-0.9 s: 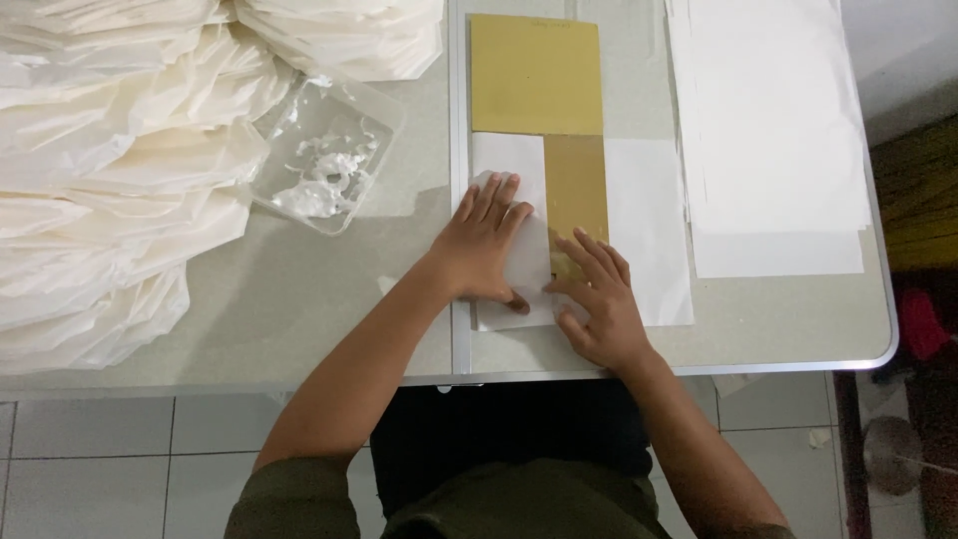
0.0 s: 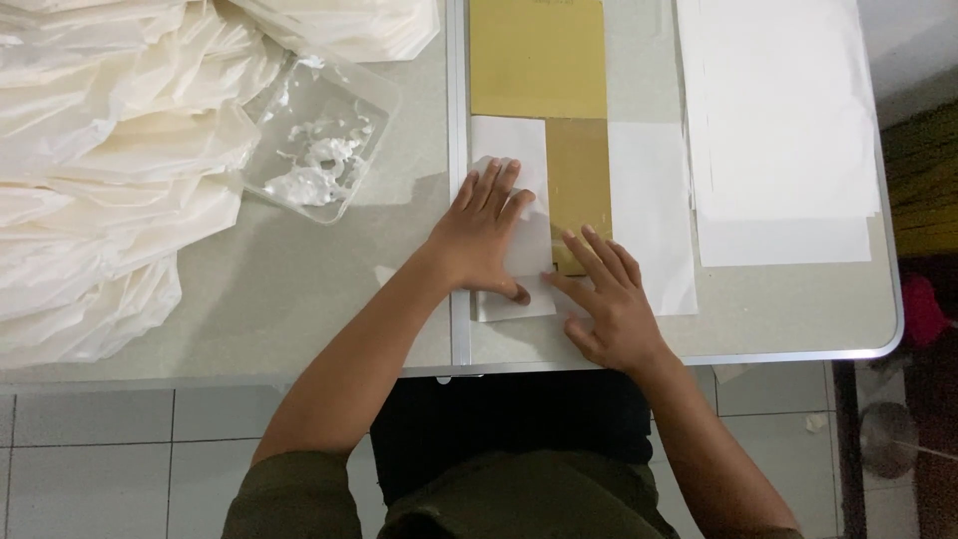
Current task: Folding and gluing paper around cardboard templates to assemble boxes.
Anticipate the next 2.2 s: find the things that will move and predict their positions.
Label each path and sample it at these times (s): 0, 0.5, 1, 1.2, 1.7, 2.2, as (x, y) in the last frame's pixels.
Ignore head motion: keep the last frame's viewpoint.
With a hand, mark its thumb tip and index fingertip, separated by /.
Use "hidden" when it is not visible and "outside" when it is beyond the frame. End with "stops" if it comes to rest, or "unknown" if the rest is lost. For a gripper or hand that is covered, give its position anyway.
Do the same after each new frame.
right hand: (570, 317)/(542, 282) (569, 334)/(542, 300) (573, 345)/(548, 317) (570, 339)/(546, 296) (566, 338)/(545, 292) (567, 334)/(547, 287)

